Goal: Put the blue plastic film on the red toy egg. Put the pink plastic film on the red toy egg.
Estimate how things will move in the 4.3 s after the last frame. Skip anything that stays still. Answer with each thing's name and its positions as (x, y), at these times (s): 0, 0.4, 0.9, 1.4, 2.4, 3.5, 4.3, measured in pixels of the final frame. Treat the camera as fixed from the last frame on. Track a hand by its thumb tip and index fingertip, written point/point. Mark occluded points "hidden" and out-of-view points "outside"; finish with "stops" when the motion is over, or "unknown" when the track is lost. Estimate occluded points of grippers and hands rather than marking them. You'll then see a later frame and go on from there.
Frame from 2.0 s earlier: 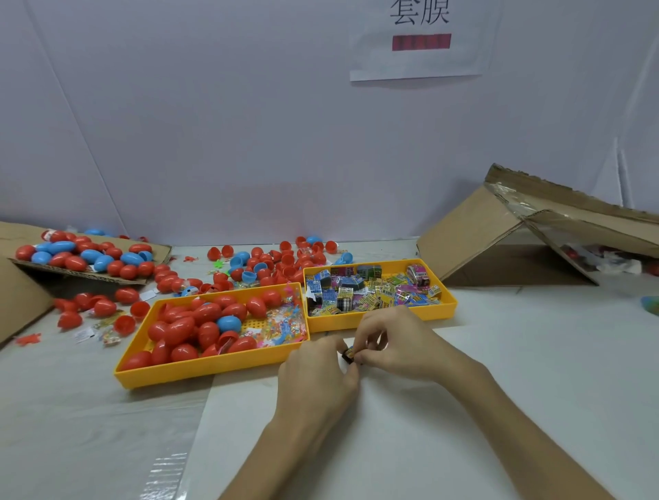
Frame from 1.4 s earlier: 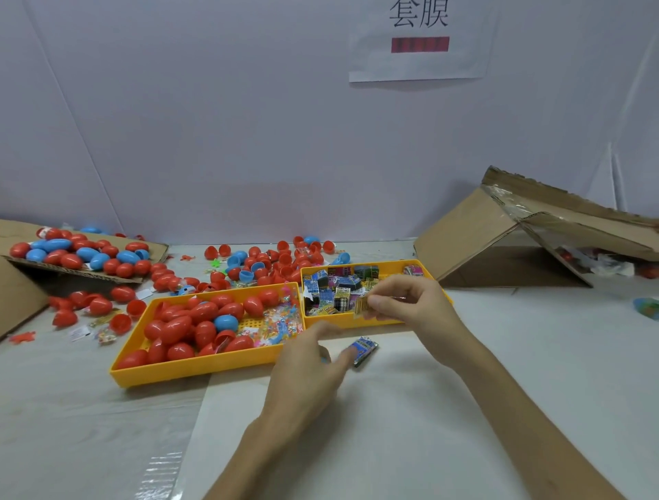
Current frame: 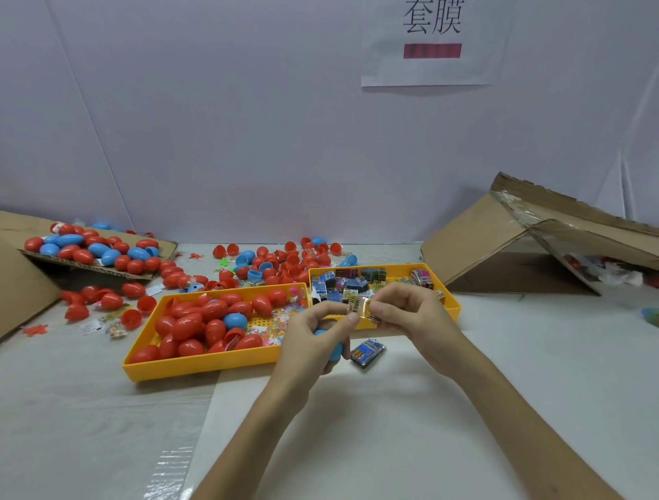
blue toy egg: (332, 348) (329, 346) (337, 355) (328, 345) (326, 344) (335, 320) (337, 304)
yellow printed film sleeve: (362, 307) (359, 311) (360, 323) (360, 312) (355, 314) (368, 302) (381, 305)
left hand: (356, 308)/(355, 309) (343, 293)/(359, 313) (355, 318)/(364, 331) (357, 313)/(361, 321) (343, 318)/(346, 330) (334, 314)/(343, 300) (334, 289)/(352, 303)
right hand: (367, 307)/(368, 307) (370, 311)/(369, 311) (366, 312)/(361, 312) (365, 314)/(368, 310) (359, 318)/(361, 312) (374, 299)/(368, 299) (379, 293)/(377, 292)

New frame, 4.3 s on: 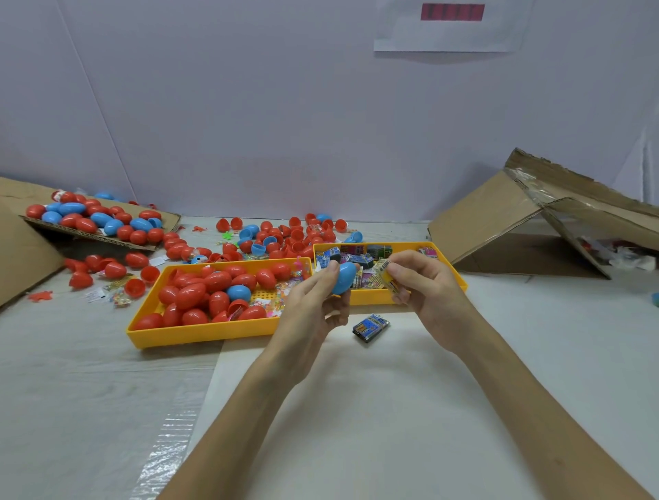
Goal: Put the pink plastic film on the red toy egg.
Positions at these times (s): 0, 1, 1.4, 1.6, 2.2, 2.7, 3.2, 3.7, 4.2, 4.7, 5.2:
blue toy egg: (343, 277) (352, 284) (356, 280) (356, 278) (357, 283) (357, 285) (356, 286) (355, 288) (352, 288) (344, 283) (344, 278)
yellow printed film sleeve: (388, 279) (377, 275) (371, 277) (372, 275) (372, 281) (371, 282) (369, 283) (367, 284) (365, 281) (350, 272) (345, 267)
left hand: (341, 261)/(358, 276) (347, 264)/(360, 273) (364, 283)/(361, 270) (362, 284)/(362, 267) (367, 284)/(362, 270) (366, 284)/(357, 274) (367, 285)/(354, 277) (369, 289)/(364, 274) (369, 285)/(360, 275) (355, 277)/(343, 279) (351, 274)/(336, 275)
right hand: (386, 267)/(384, 266) (387, 269)/(378, 276) (377, 274)/(375, 281) (379, 273)/(378, 278) (375, 287)/(374, 270) (377, 271)/(372, 264) (375, 278)/(371, 271) (373, 281)/(368, 276) (362, 279)/(372, 265) (358, 279)/(356, 274) (354, 287)/(352, 260)

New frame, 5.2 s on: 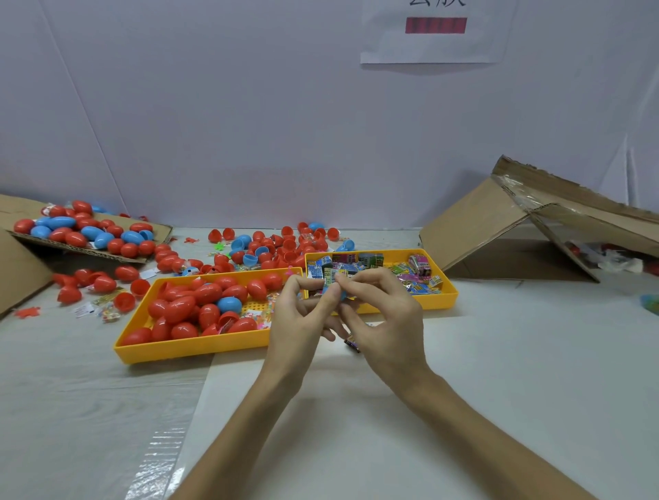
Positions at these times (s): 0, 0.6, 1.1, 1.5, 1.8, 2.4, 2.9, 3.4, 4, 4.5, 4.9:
yellow printed film sleeve: (334, 277) (336, 272) (337, 271) (335, 275) (336, 275) (335, 275) (330, 278) (338, 290) (333, 283) stops
left hand: (339, 284)/(326, 286) (338, 285)/(337, 282) (337, 284)/(346, 283) (334, 277)/(348, 282) (333, 279)/(349, 287) (336, 279)/(358, 286) (322, 283)/(360, 295) (321, 280)/(332, 277) (325, 276)/(336, 261) stops
right hand: (343, 297)/(341, 270) (347, 293)/(354, 271) (347, 294)/(355, 265) (349, 295)/(351, 275) (350, 295)/(351, 276) (351, 295)/(352, 278) (339, 298)/(347, 261) (346, 289)/(346, 270) (343, 295)/(346, 269) (344, 292)/(346, 264) (347, 296)/(352, 271)

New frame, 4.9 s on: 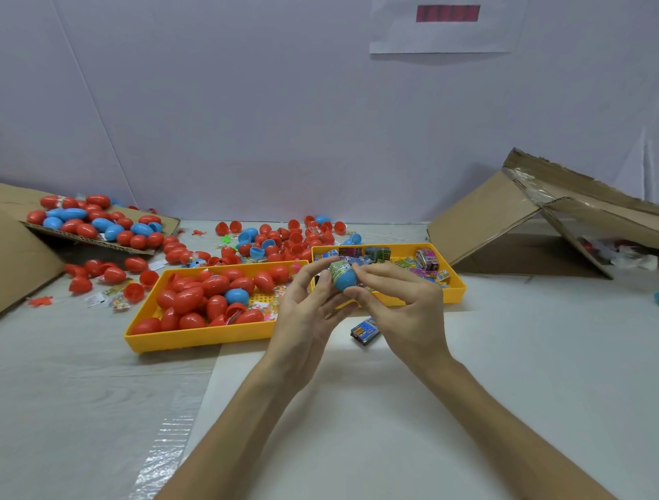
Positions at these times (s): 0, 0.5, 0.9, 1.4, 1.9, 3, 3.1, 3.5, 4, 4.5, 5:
blue toy egg: (343, 276) (343, 277) (342, 279) (345, 283) (351, 278) (349, 276) (348, 277) (392, 258) (554, 172) hidden hidden
yellow printed film sleeve: (340, 272) (340, 273) (340, 274) (345, 280) (352, 277) (348, 276) (348, 277) (392, 259) (556, 170) hidden hidden
left hand: (331, 270)/(340, 257) (329, 269)/(338, 259) (328, 269)/(337, 263) (334, 268)/(354, 255) (337, 265)/(351, 258) (336, 271)/(346, 254) (335, 269)/(344, 253) (378, 335)/(365, 287) (367, 337)/(367, 294) (364, 333)/(368, 296) (383, 324)/(374, 295)
right hand: (354, 289)/(360, 264) (351, 288)/(354, 258) (352, 289)/(355, 265) (359, 274)/(355, 266) (363, 269)/(358, 256) (362, 274)/(359, 263) (360, 277)/(358, 266) (400, 260)/(401, 251) (503, 185)/(488, 184) (377, 311)/(377, 319) (371, 318)/(369, 310)

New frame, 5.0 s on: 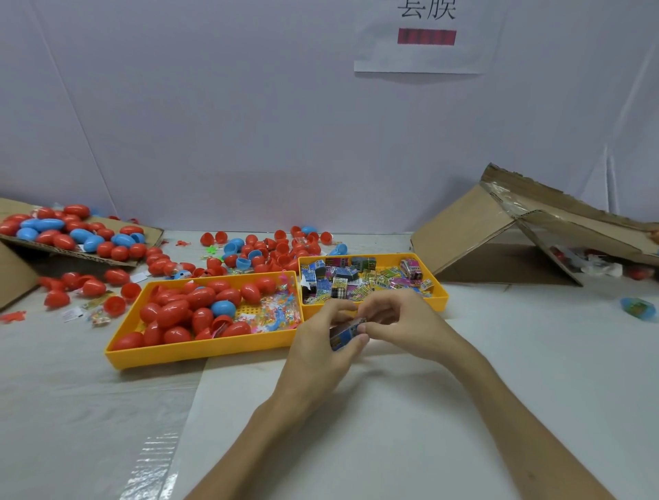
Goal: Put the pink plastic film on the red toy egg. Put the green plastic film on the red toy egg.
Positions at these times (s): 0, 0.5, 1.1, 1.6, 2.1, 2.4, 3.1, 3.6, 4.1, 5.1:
stack of printed film sleeves: (347, 333) (345, 327) (352, 332) (362, 320) (359, 314) (356, 316) (353, 312) (364, 313) (350, 311) (370, 331)
blue printed film sleeve: hidden hidden hidden hidden hidden hidden hidden (366, 309) (353, 307) (407, 272)
left hand: (369, 334)/(361, 305) (360, 326)/(356, 319) (360, 320)/(356, 321) (352, 322)/(346, 315) (351, 316)/(348, 305) (352, 319)/(351, 308) (349, 317)/(339, 300) (351, 313)/(344, 301) (345, 310)/(338, 295) (359, 330)/(360, 324)
right hand: (357, 328)/(356, 320) (356, 323)/(358, 315) (358, 323)/(359, 317) (370, 315)/(371, 308) (369, 308)/(371, 302) (365, 312)/(366, 305) (356, 315)/(354, 294) (351, 321)/(349, 306) (351, 309)/(364, 297) (413, 268)/(412, 264)

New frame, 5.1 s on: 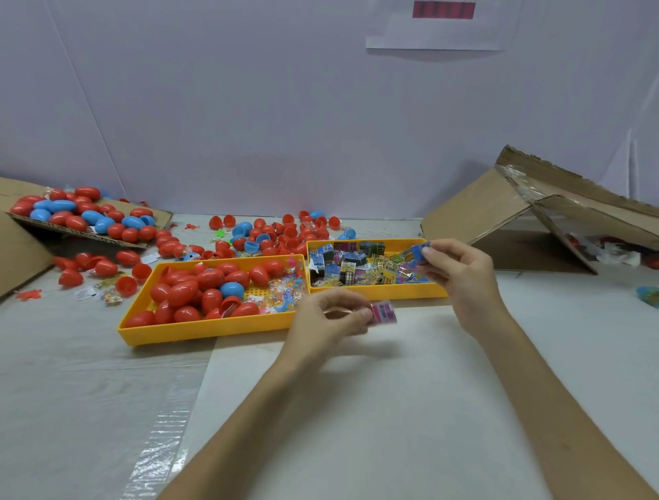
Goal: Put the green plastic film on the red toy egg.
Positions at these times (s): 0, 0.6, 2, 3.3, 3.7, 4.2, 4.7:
stack of printed film sleeves: (379, 313) (377, 342) stops
blue printed film sleeve: (417, 256) (366, 298) (353, 295) (354, 302) (361, 297) (385, 277) (381, 275)
left hand: (367, 313)/(368, 307) (357, 298)/(363, 304) (344, 296)/(341, 300) (341, 300)/(347, 286) (347, 288)/(334, 281) (286, 255)/(295, 260) (273, 271)/(274, 255)
right hand: (424, 252)/(423, 248) (368, 282)/(364, 275) (355, 290)/(360, 294) (356, 289)/(348, 299) (361, 282)/(352, 293) (386, 266)/(384, 271) (382, 263)/(380, 270)

